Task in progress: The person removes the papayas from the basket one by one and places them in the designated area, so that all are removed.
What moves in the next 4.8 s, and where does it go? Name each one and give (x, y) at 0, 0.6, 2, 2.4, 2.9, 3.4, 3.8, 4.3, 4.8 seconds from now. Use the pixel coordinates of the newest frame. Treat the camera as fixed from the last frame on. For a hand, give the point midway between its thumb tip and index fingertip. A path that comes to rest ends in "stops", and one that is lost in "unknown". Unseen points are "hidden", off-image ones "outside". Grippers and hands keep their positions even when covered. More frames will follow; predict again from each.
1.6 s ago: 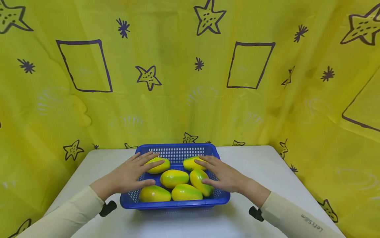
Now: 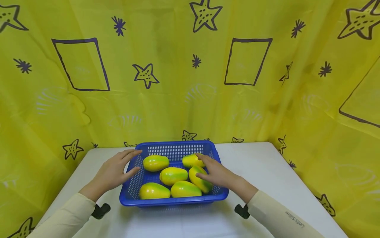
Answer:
left hand: (142, 161) (136, 158) (135, 162) (134, 163) (134, 164) stops
right hand: (198, 165) (197, 164) (198, 167) (197, 168) (197, 171) (197, 173) stops

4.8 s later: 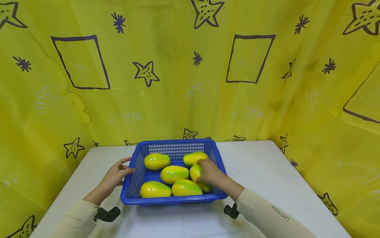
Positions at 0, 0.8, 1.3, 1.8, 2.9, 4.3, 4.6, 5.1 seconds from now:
yellow-green papaya: (201, 177) (200, 177) (200, 177) (200, 175) (201, 171) (203, 165) (205, 163) (210, 159)
right hand: (199, 174) (199, 173) (199, 172) (200, 170) (200, 165) (204, 159) (206, 156) (211, 151)

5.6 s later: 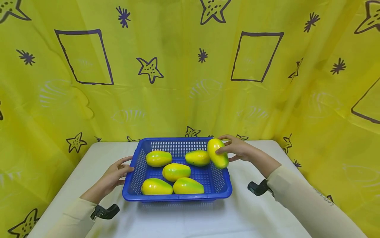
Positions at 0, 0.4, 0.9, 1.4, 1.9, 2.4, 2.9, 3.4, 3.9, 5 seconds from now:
yellow-green papaya: (218, 153) (221, 151) (224, 149) (228, 148) (231, 151) (233, 154) (235, 157) (236, 160) stops
right hand: (220, 146) (224, 143) (228, 142) (232, 141) (235, 144) (237, 149) (239, 151) (239, 154) stops

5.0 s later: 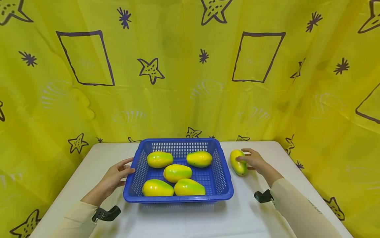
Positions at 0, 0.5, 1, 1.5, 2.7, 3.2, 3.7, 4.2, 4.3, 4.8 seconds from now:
right hand: (243, 155) (246, 152) (247, 149) (240, 143) (207, 145) (202, 148) (198, 151) (199, 154) (199, 155) (199, 158)

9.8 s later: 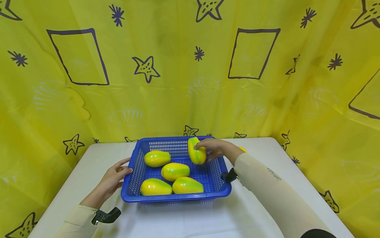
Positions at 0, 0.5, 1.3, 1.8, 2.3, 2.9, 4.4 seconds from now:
yellow-green papaya: (197, 151) (198, 150) (202, 147) (208, 145) (214, 144) (222, 144) (242, 147)
right hand: (200, 147) (201, 145) (207, 142) (213, 141) (218, 141) (227, 141) (246, 143)

